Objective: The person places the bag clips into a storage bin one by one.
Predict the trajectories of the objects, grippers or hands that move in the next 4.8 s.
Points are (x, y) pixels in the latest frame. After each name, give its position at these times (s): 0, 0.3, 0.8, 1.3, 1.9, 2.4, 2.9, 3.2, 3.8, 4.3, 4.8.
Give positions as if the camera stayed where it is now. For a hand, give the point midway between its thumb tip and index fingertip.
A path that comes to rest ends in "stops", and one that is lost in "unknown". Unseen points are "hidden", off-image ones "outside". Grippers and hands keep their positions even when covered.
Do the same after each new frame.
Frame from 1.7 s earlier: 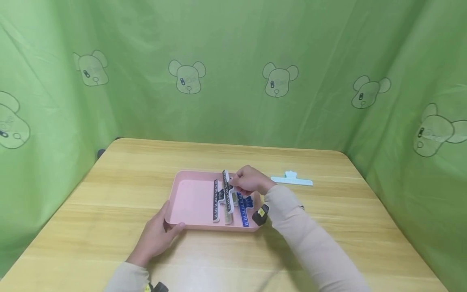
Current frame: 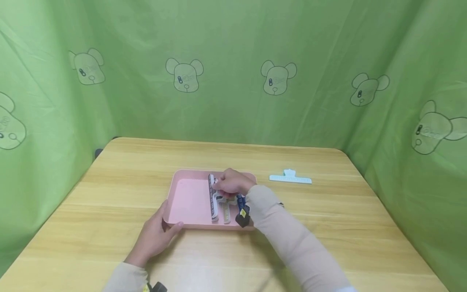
black patterned bag clip: (213, 195) (211, 198) (207, 199) (204, 199) (200, 199) stops
light blue bag clip: (290, 178) (290, 178) (290, 178) (290, 178) (290, 178) (290, 178) (290, 178) (290, 180) (290, 183) stops
right hand: (228, 189) (227, 191) (222, 192) (227, 193) (253, 181) (278, 174) (297, 171) (300, 175) (304, 183) stops

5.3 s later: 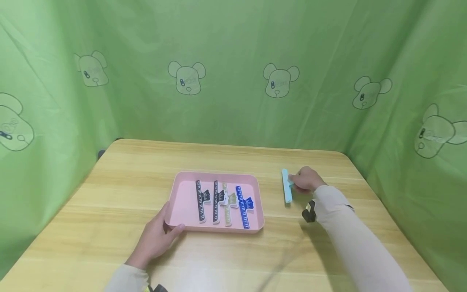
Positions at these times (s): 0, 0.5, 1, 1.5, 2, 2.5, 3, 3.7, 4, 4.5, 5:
light blue bag clip: (287, 186) (286, 182) (283, 181) (280, 180) (275, 180) (272, 181) (267, 181) (260, 182) (256, 182) (249, 183) (242, 184)
right hand: (303, 181) (303, 178) (299, 177) (295, 175) (290, 174) (287, 175) (282, 174) (274, 175) (271, 176) (265, 176) (256, 177)

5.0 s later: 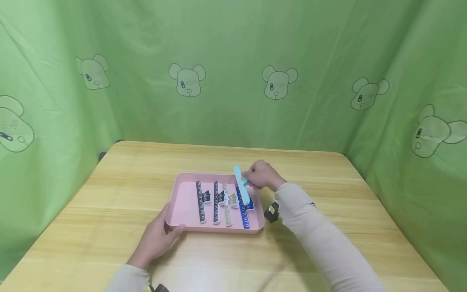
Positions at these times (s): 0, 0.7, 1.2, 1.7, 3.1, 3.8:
light blue bag clip: (242, 184) (233, 186) (225, 188) (220, 190) (206, 193) (200, 195)
right hand: (256, 177) (248, 179) (240, 180) (234, 182) (221, 186) (215, 188)

